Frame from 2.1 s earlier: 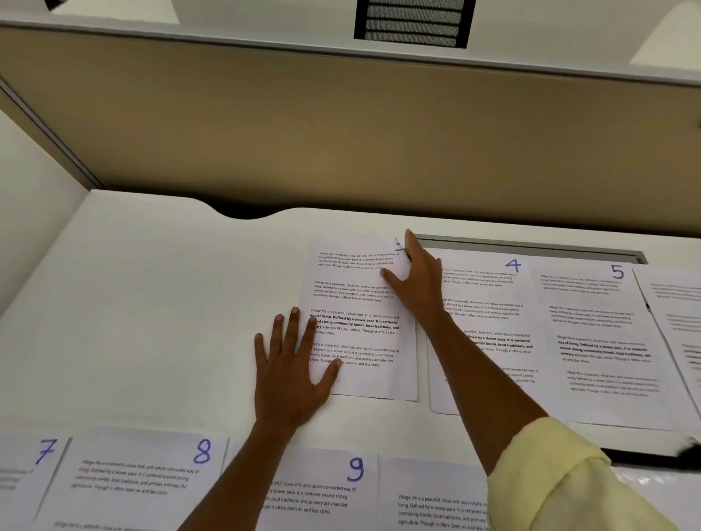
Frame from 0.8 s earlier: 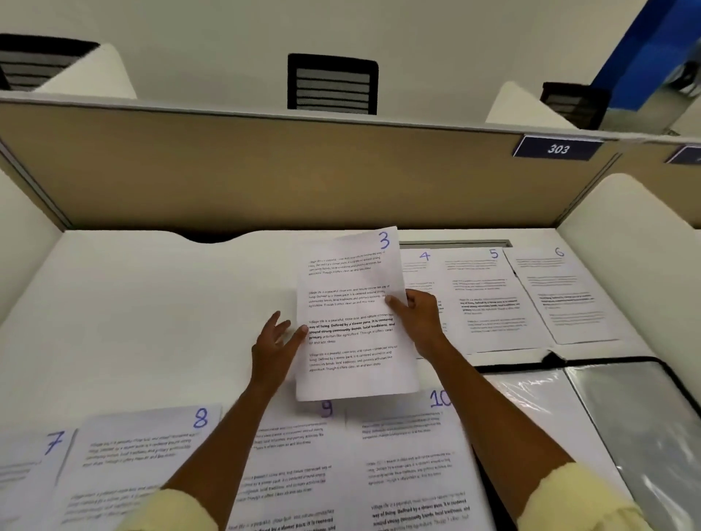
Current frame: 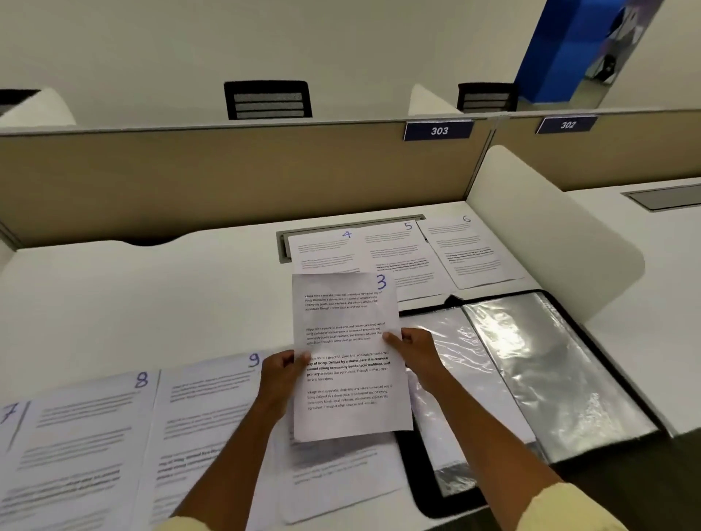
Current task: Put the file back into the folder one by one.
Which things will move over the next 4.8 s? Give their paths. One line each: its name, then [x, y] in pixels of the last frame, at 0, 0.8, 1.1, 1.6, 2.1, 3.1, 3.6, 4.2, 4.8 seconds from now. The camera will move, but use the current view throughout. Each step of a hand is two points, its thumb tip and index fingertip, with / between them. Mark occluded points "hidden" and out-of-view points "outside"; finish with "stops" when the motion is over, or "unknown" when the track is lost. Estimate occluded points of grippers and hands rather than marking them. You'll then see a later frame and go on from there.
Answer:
printed sheet numbered 3: [348, 356] [475, 430] [521, 499] outside outside outside outside outside outside
clear plastic sleeve: [553, 370] [553, 370] [553, 370] [553, 370] [535, 355] [525, 354] [526, 355] [526, 351] [527, 349]
left hand: [312, 358]/[313, 358] [432, 436]/[429, 428] [471, 496]/[466, 488] outside [567, 471]/[561, 465] [574, 442]/[572, 441] [565, 439]/[568, 442] [576, 434]/[576, 444] [572, 440]/[574, 443]
right hand: [383, 335]/[383, 337] [514, 439]/[507, 435] [560, 513]/[550, 497] outside outside/[693, 524] outside outside outside outside

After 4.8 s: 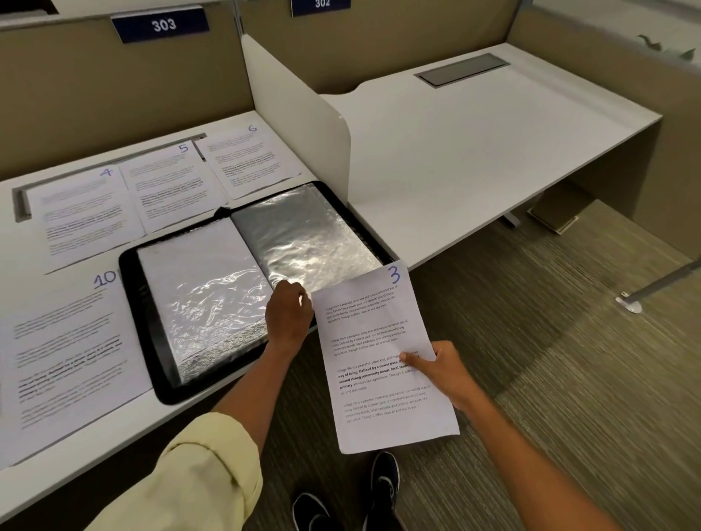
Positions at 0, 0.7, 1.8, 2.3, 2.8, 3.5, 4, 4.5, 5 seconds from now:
printed sheet numbered 3: [381, 357] [365, 372] [362, 357] [362, 352] [368, 348] [364, 347] [363, 350] [347, 326] [337, 303]
left hand: [301, 300]/[303, 301] [310, 301]/[310, 305] [351, 263]/[347, 265] [354, 277]/[350, 273] [325, 296]/[325, 289] [323, 294]/[322, 292] [318, 291]/[318, 300] [321, 294]/[324, 299] [323, 293]/[328, 296]
right hand: [401, 357]/[401, 355] [381, 361]/[381, 352] [371, 298]/[377, 313] [373, 288]/[375, 301] [371, 290]/[367, 300] [421, 347]/[399, 357] [401, 395]/[401, 385] [383, 369]/[386, 359] [370, 353]/[372, 347]

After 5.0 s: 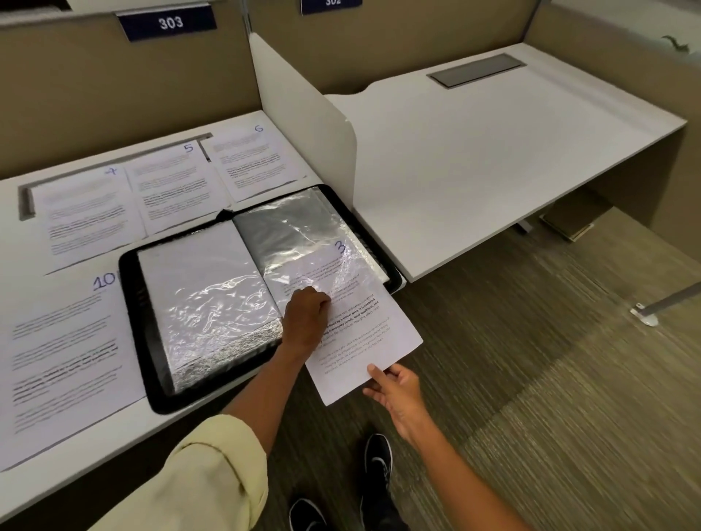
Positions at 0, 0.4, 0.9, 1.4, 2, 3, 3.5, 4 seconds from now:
printed sheet numbered 3: [337, 315] [323, 281] [322, 275] [318, 265] [310, 254] [297, 242] stops
left hand: [323, 303]/[328, 306] [328, 298]/[330, 297] [328, 299]/[330, 298] [281, 309]/[275, 291] [286, 315]/[274, 289] [287, 316]/[273, 287] [288, 317]/[270, 285] [289, 302]/[279, 287]
right hand: [369, 368]/[372, 361] [349, 323]/[352, 319] [349, 324]/[349, 321] [342, 315]/[343, 315] [333, 299]/[337, 300] [319, 283]/[321, 292] [354, 278]/[354, 277] [359, 264]/[361, 266]

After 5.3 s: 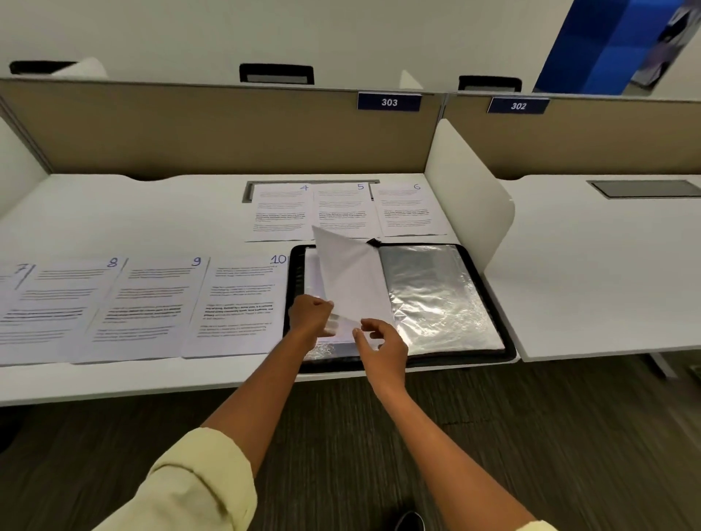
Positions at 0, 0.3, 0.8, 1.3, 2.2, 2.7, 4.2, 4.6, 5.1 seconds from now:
printed sheet numbered 3: [350, 279] [344, 291] [345, 292] [346, 301] stops
printed sheet numbered 4: [280, 211] [280, 211] [280, 211] [280, 211] [280, 211] [280, 211] [282, 213] [283, 212] [296, 205]
clear plastic sleeve: [350, 289] [346, 300] [347, 301] [351, 318] stops
left hand: [333, 305]/[330, 306] [317, 337]/[310, 327] [314, 340]/[302, 332] [294, 326]/[291, 323] [282, 267]/[275, 252] [254, 224]/[247, 213] [266, 230]/[255, 214] [266, 229]/[256, 213] [259, 217]/[247, 216]
right hand: [357, 330]/[363, 320] [367, 347]/[376, 330] [375, 354]/[385, 337] [361, 329]/[372, 315] [311, 262]/[325, 249] [285, 228]/[303, 214] [296, 200]/[312, 187] [300, 211]/[304, 213] [312, 209]/[315, 208]

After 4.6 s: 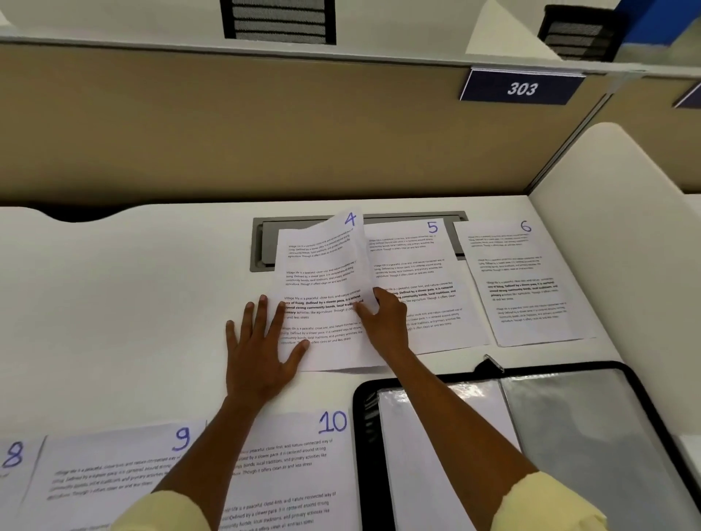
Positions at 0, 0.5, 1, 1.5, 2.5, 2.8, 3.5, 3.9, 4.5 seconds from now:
printed sheet numbered 4: [325, 296] [359, 309] [382, 354] [409, 461] outside outside outside outside outside
clear plastic sleeve: [602, 454] [602, 454] [602, 454] [602, 454] [602, 454] [602, 454] [586, 459] [567, 445] [566, 440]
left hand: [302, 342]/[279, 303] [293, 338]/[265, 314] [334, 384]/[327, 390] [347, 502]/[337, 512] outside outside outside outside outside
right hand: [358, 303]/[365, 307] [394, 328]/[398, 323] [425, 382]/[431, 374] [467, 507]/[471, 495] outside outside outside outside outside

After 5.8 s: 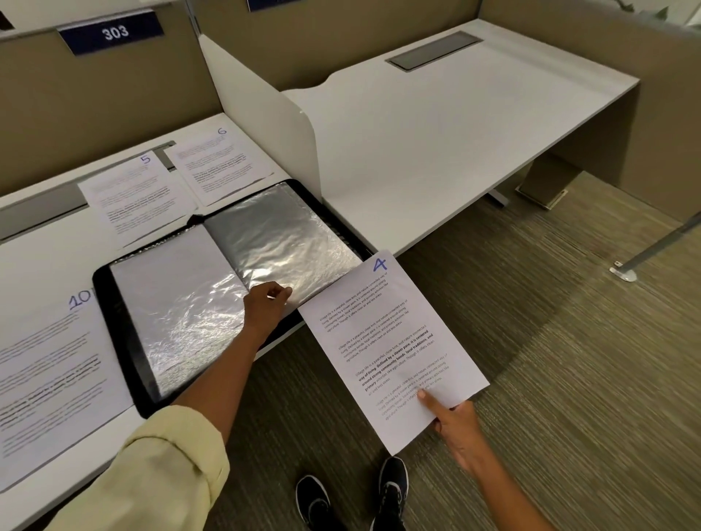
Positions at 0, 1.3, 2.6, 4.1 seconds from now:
printed sheet numbered 4: [391, 348] [379, 348] [339, 355] [351, 353]
clear plastic sleeve: [280, 243] [272, 242] [256, 247] [296, 223]
left hand: [289, 289]/[287, 300] [290, 300]/[292, 286] [289, 301]/[295, 288] [324, 264]/[324, 259]
right hand: [419, 401]/[424, 380] [397, 404]/[415, 384] [354, 403]/[370, 380] [356, 284]/[359, 303]

